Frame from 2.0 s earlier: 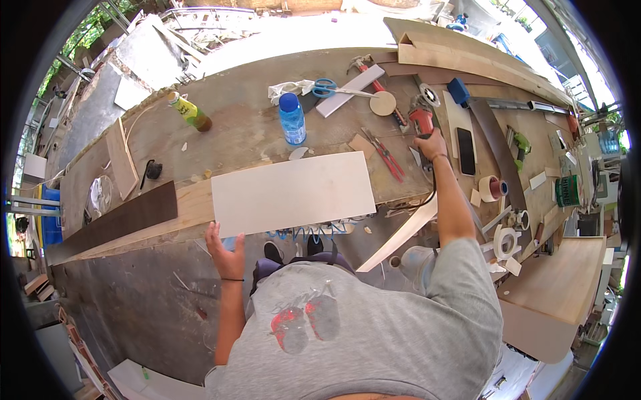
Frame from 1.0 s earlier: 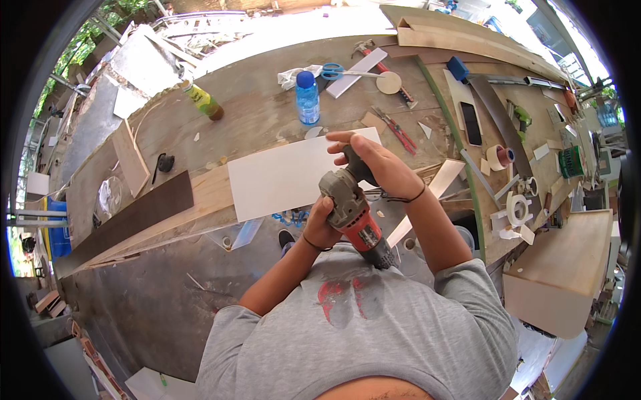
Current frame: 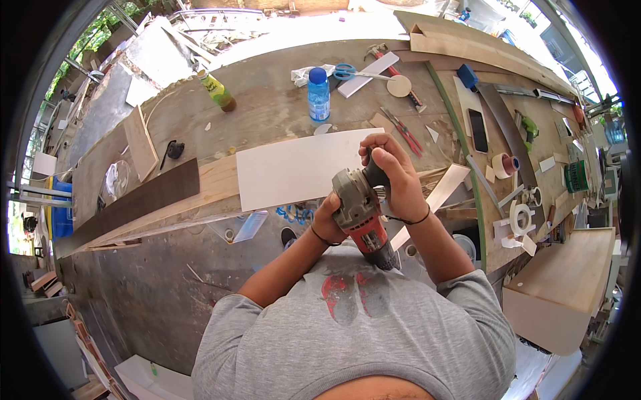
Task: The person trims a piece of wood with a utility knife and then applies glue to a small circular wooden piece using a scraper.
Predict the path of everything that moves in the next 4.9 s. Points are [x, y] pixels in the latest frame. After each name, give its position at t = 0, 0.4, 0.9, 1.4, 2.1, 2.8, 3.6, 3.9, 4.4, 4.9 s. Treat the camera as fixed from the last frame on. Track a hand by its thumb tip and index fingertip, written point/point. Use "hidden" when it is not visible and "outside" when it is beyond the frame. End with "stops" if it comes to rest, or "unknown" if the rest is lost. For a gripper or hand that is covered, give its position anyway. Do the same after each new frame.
red angle grinder: [365, 220] [361, 221] [349, 216] [351, 214] [354, 214] [357, 211] [365, 218] [357, 208] [394, 157] [435, 127]
black round grinder backing pad: [377, 169] [371, 174] [354, 162] [358, 161] [361, 159] [366, 159] [386, 171] [404, 176] hidden hidden
left hand: [329, 197]/[368, 182] [319, 194]/[365, 182] [303, 182]/[351, 179] [305, 181]/[353, 179] [309, 182]/[358, 177] [319, 183]/[357, 169] [329, 187]/[370, 175] [318, 176]/[355, 172] [365, 154]/[349, 138] [256, 210]/[246, 209]
right hand: [378, 149]/[363, 148] [372, 166]/[365, 151] [374, 184]/[384, 141] [373, 166]/[379, 145] [370, 151]/[347, 141] [385, 181]/[368, 142] [395, 146]/[386, 145] [391, 160]/[389, 155] [391, 195]/[396, 176] [432, 147]/[444, 140]

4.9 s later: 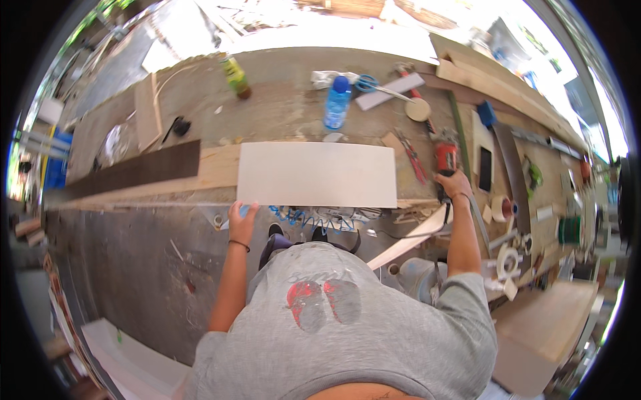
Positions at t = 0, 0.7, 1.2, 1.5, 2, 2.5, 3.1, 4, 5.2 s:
black round grinder backing pad: hidden [302, 175] [266, 167] stops
red utility knife: [413, 157] [413, 157] [413, 157] [413, 157] [420, 156] [334, 180] [282, 166] [282, 166] [278, 203]
large white wooden panel: [317, 174] [317, 174] [303, 173] [296, 168] [266, 152] stops
left hand: [252, 203]/[242, 200] [269, 179]/[275, 181] [268, 177]/[261, 150] [269, 183]/[266, 155] [264, 177]/[262, 155] stops
right hand: [438, 179]/[451, 174] [314, 137]/[310, 134] [380, 151]/[381, 150] [419, 167]/[431, 160] [419, 166]/[431, 164] [333, 179]/[340, 179] [278, 175]/[290, 173] [280, 177]/[291, 173] [274, 214]/[286, 211]

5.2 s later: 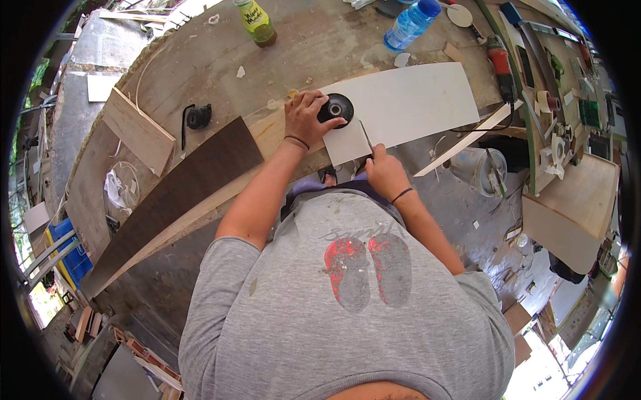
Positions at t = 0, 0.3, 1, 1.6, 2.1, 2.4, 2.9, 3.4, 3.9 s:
black round grinder backing pad: [335, 110] [335, 109] [288, 80] stops
red utility knife: [372, 148] [376, 157] [373, 156] [395, 184] [396, 160] [389, 156] [389, 145] [379, 137] [377, 128]
left hand: [342, 122]/[326, 100] [341, 120]/[326, 100] [333, 94]/[326, 79] [328, 91]/[321, 86] [317, 81]/[310, 77] [318, 88]/[313, 80] stops
right hand: [368, 161]/[376, 152] [372, 169]/[379, 159] [370, 165]/[377, 157] [393, 196]/[398, 187] [389, 163]/[392, 163] [385, 151]/[391, 143] [386, 157]/[386, 159] [377, 157]/[375, 146] [374, 142]/[374, 140]

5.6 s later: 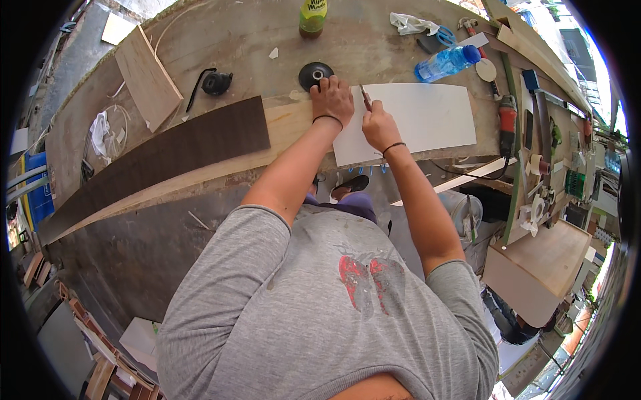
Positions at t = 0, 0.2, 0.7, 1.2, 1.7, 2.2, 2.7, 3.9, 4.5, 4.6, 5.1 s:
red utility knife: [368, 104] [366, 104] [368, 125] [374, 165] [379, 130] [366, 100] [371, 135] [365, 100] [364, 98] [365, 92] [371, 133]
left hand: [349, 90]/[341, 86] [347, 89]/[340, 85] [342, 84]/[333, 82] [340, 79]/[332, 76] [344, 82]/[335, 80] [348, 83]/[339, 81] [343, 80]/[333, 77] [346, 84]/[338, 83] [347, 83]/[339, 82] [345, 81]/[337, 79] [343, 78]/[334, 76]
right hand: [368, 111]/[373, 107] [366, 113]/[373, 110] [369, 137]/[375, 134] [373, 177]/[379, 171] [380, 142]/[384, 130] [366, 109]/[371, 101] [374, 149]/[378, 141] [364, 111]/[370, 105] [366, 106]/[371, 98] [366, 105]/[371, 97] [375, 146]/[378, 139]

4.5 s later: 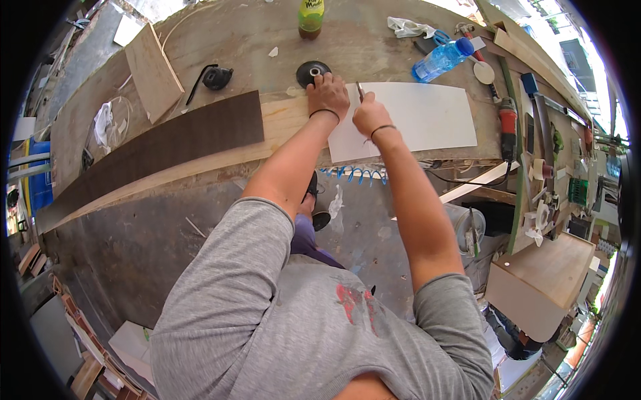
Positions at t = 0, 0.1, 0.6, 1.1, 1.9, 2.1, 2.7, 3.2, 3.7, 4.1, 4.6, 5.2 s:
red utility knife: [362, 98] [362, 93] [369, 133] [379, 205] [365, 102] [364, 100] [368, 149] [367, 187] [366, 105] [363, 101] [365, 111] [366, 153]
right hand: [363, 106]/[368, 99] [363, 104]/[368, 98] [372, 146]/[375, 141] [377, 214]/[382, 204] [366, 112]/[371, 108] [363, 108]/[369, 104] [367, 164]/[375, 158] [366, 200]/[372, 189] [366, 116]/[372, 111] [363, 113]/[369, 107] [367, 122]/[372, 117] [367, 168]/[372, 161]

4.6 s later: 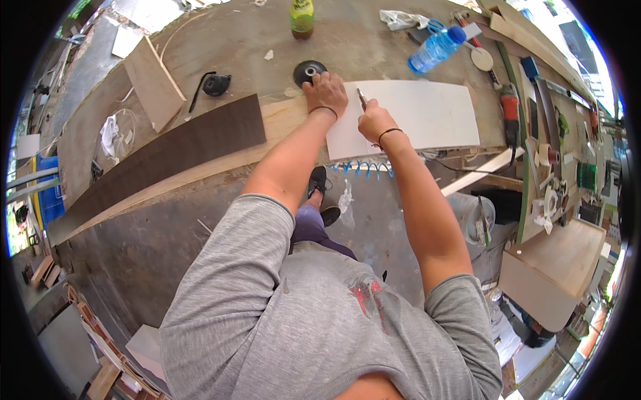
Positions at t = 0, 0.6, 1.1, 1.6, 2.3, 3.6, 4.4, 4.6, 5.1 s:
red utility knife: [364, 104] [368, 146] [370, 193] [416, 156] [431, 173] [450, 185] [439, 184] [455, 189] [490, 209]
large white wooden panel: [406, 116] [406, 116] [406, 116] [405, 114] [426, 126] [456, 133] [442, 137] [455, 139] [517, 156]
small white wooden piece: hidden hidden hidden hidden [353, 135] [370, 136] [386, 140] [379, 136] [356, 133]
left hand: [340, 82]/[333, 83] [337, 78]/[330, 78] [338, 74]/[332, 74] [345, 77]/[334, 83] [356, 77]/[346, 92] [372, 74]/[368, 86] [395, 67]/[386, 87] [389, 66]/[379, 83] [355, 76]/[345, 88]
right hand: [366, 116]/[371, 110] [369, 160]/[374, 154] [369, 200]/[374, 195] [415, 143]/[415, 146] [433, 158]/[430, 160] [455, 170]/[451, 172] [445, 169]/[444, 162] [457, 176]/[461, 171] [500, 196]/[503, 195]

